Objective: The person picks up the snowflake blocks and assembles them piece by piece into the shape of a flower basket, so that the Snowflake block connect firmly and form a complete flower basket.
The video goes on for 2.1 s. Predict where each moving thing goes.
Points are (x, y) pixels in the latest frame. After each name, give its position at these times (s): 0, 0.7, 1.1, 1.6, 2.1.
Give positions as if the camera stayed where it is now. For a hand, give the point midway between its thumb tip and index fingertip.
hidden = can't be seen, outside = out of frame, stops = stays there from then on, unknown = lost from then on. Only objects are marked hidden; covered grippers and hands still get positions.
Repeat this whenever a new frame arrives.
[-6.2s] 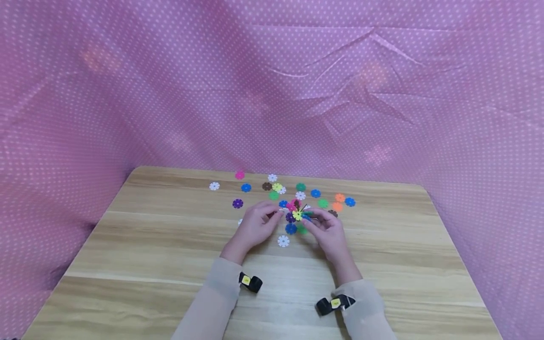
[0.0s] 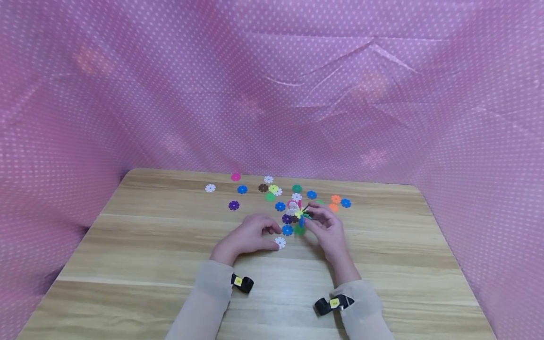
white snowflake block: (280, 243) (278, 218) (285, 219) stops
left hand: (277, 239) (275, 220) (277, 224) stops

